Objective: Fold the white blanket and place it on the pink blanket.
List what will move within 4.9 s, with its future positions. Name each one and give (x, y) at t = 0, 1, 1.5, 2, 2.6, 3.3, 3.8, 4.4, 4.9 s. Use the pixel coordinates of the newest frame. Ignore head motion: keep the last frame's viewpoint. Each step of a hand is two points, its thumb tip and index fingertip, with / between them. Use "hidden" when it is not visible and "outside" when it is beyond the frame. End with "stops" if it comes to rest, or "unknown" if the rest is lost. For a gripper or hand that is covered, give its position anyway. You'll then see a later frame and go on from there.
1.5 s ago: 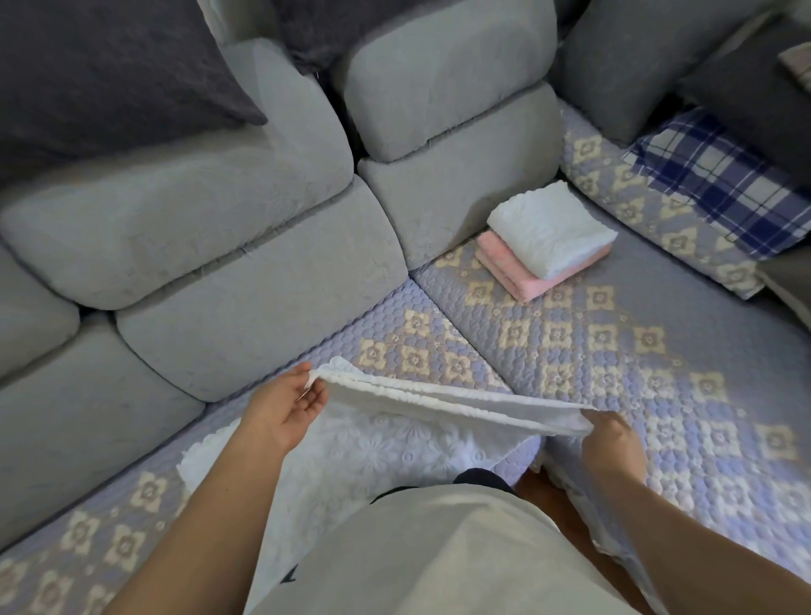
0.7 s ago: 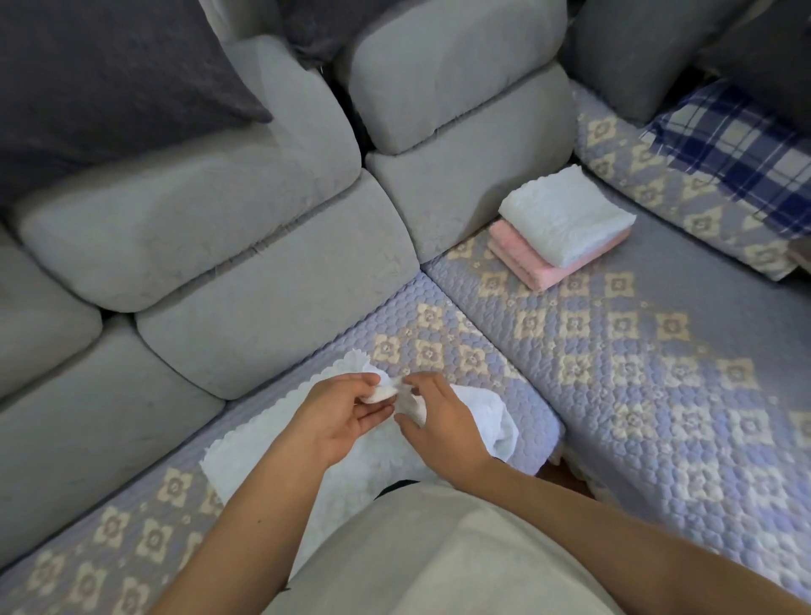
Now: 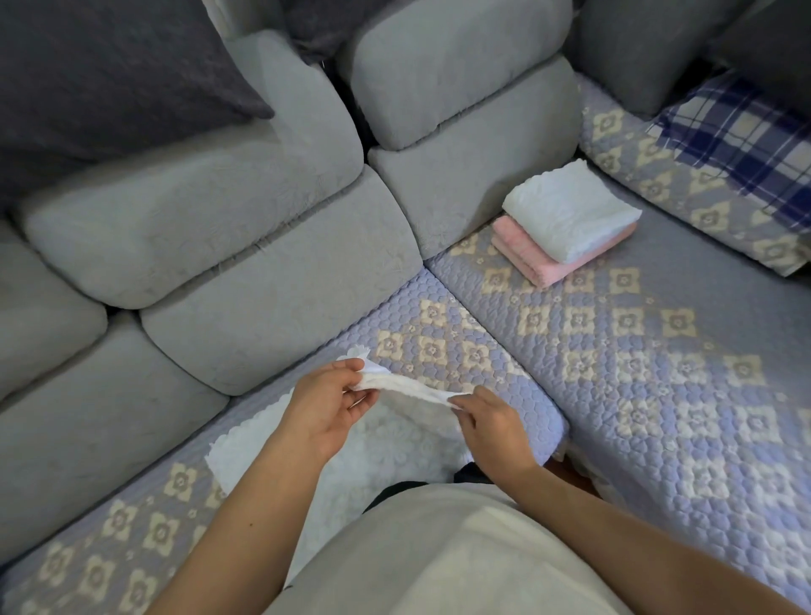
white embossed blanket: (374, 444) (372, 433) (371, 450) (353, 453) (359, 452) (351, 457) (347, 476) (349, 492) (323, 475)
left hand: (361, 382)/(366, 367) (328, 386)/(330, 372) (298, 440)/(307, 425) (274, 464)/(294, 455) (285, 450)/(290, 435) (241, 425)/(246, 408) (299, 570)/(313, 565) outside (329, 495)/(337, 497)
right hand: (463, 409)/(453, 405) (482, 447)/(502, 455) (561, 518)/(564, 500) (572, 499)/(565, 500) (598, 530)/(607, 523) (557, 435)/(557, 425) (618, 490)/(603, 466) (545, 514)/(524, 491) (506, 437)/(492, 435)

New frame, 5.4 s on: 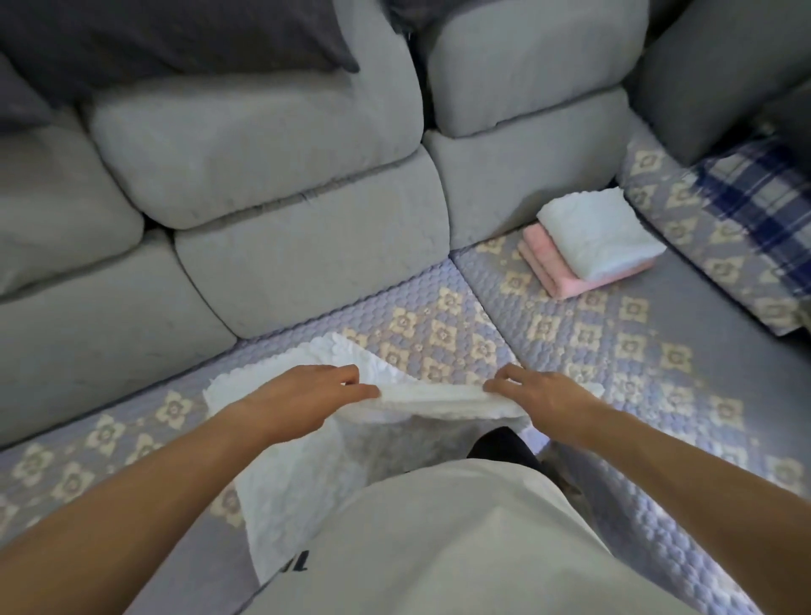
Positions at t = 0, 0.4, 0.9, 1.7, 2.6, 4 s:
white embossed blanket: (361, 418) (359, 395) (383, 408) (369, 402) (363, 389) (384, 392)
left hand: (307, 396)/(375, 383) (359, 431)/(368, 435) (339, 418)/(397, 396) (359, 418)/(397, 413) (321, 426)/(395, 414) (331, 355)/(357, 339)
right hand: (536, 401)/(486, 382) (539, 410)/(491, 395) (537, 403)/(503, 376) (510, 416)/(529, 431) (503, 442)/(489, 443) (545, 358)/(543, 357)

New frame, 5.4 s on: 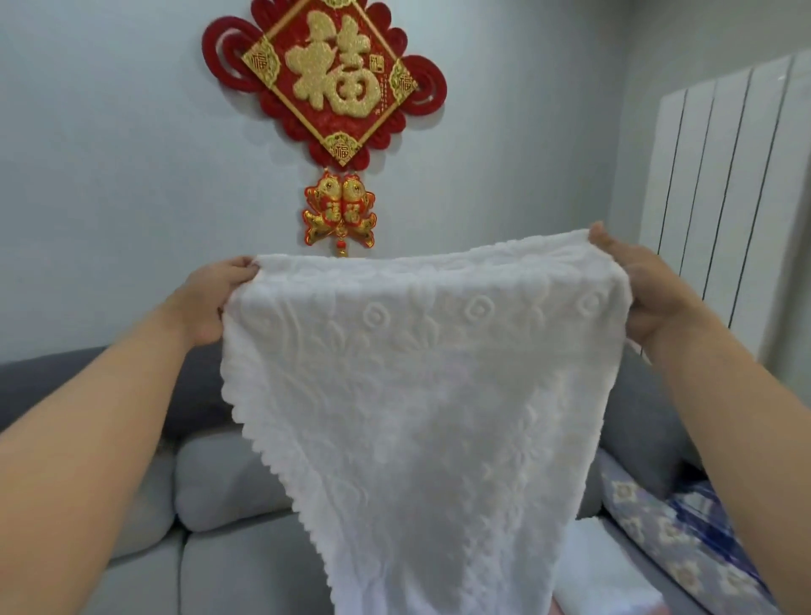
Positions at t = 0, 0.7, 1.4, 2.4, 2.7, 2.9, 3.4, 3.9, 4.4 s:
white embossed blanket: (431, 406) (505, 413) outside outside outside outside outside outside outside
left hand: (261, 272)/(276, 270) (340, 272)/(345, 285) (53, 584)/(66, 576) outside outside/(365, 607) outside outside outside outside
right hand: (589, 232)/(554, 254) (688, 237)/(698, 256) outside outside outside outside outside outside outside

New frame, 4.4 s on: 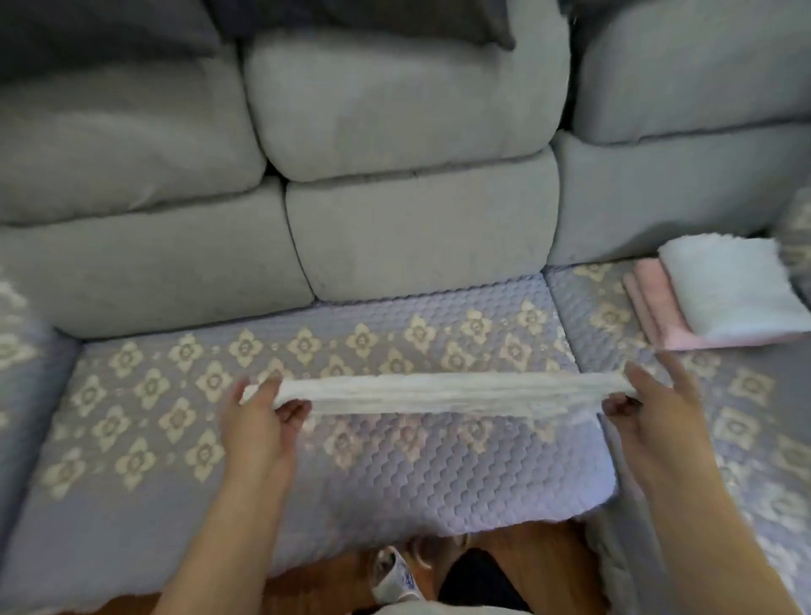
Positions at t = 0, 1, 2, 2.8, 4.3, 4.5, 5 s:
white embossed blanket: (450, 393) (435, 402) (435, 385) (429, 380) (481, 368) (479, 367) (473, 367)
left hand: (276, 380)/(258, 367) (316, 483)/(331, 479) (341, 357)/(343, 368) (393, 367)/(380, 351) (456, 375)/(449, 351) (474, 377)/(465, 353) (474, 407)/(471, 379)
right hand: (625, 362)/(643, 344) (605, 449)/(592, 443) (514, 331)/(515, 336) (486, 345)/(496, 327) (507, 344)/(510, 331) (521, 338)/(531, 323) (496, 365)/(512, 341)

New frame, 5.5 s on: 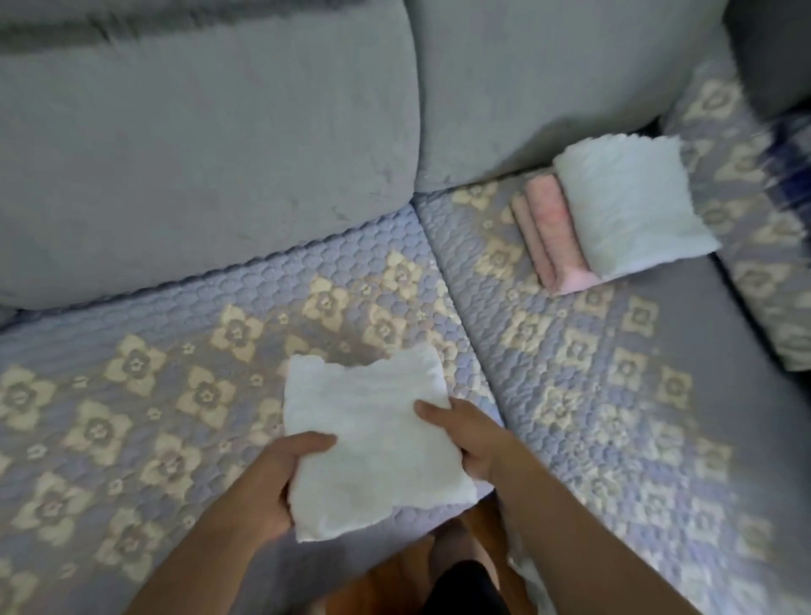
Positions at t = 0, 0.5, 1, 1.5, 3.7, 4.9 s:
white embossed blanket: (374, 441) (742, 161) (653, 201) (618, 214) hidden hidden
folded pink blanket: (555, 238) (555, 238) (555, 238) (538, 237) hidden outside
left hand: (342, 445)/(351, 433) (733, 174)/(686, 145) (630, 200)/(611, 209) (576, 205)/(556, 225) unknown
right hand: (410, 402)/(409, 404) outside (715, 179)/(707, 178) (669, 182)/(651, 189) unknown

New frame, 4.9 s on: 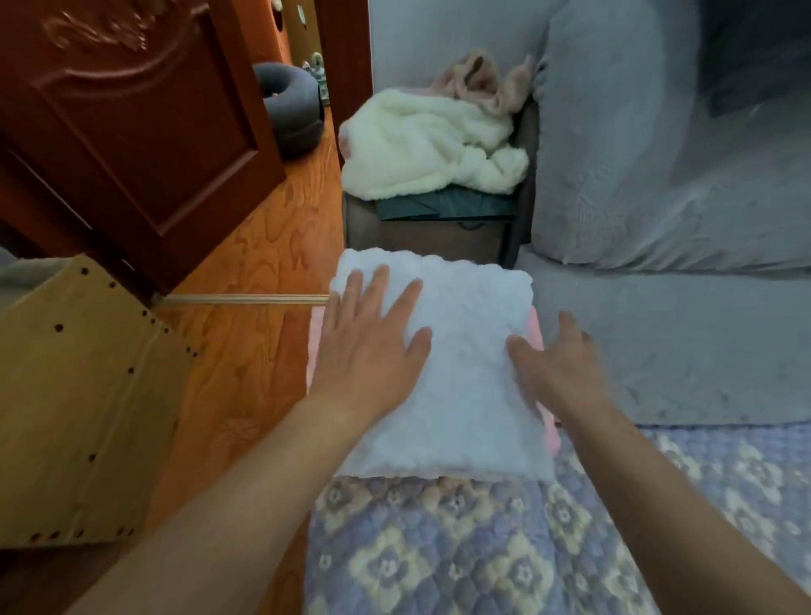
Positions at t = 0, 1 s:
folded pink blanket: (539, 374) (527, 362)
left hand: (421, 322)/(413, 273) (406, 334)/(373, 302)
right hand: (512, 333)/(560, 311) (441, 333)/(465, 297)

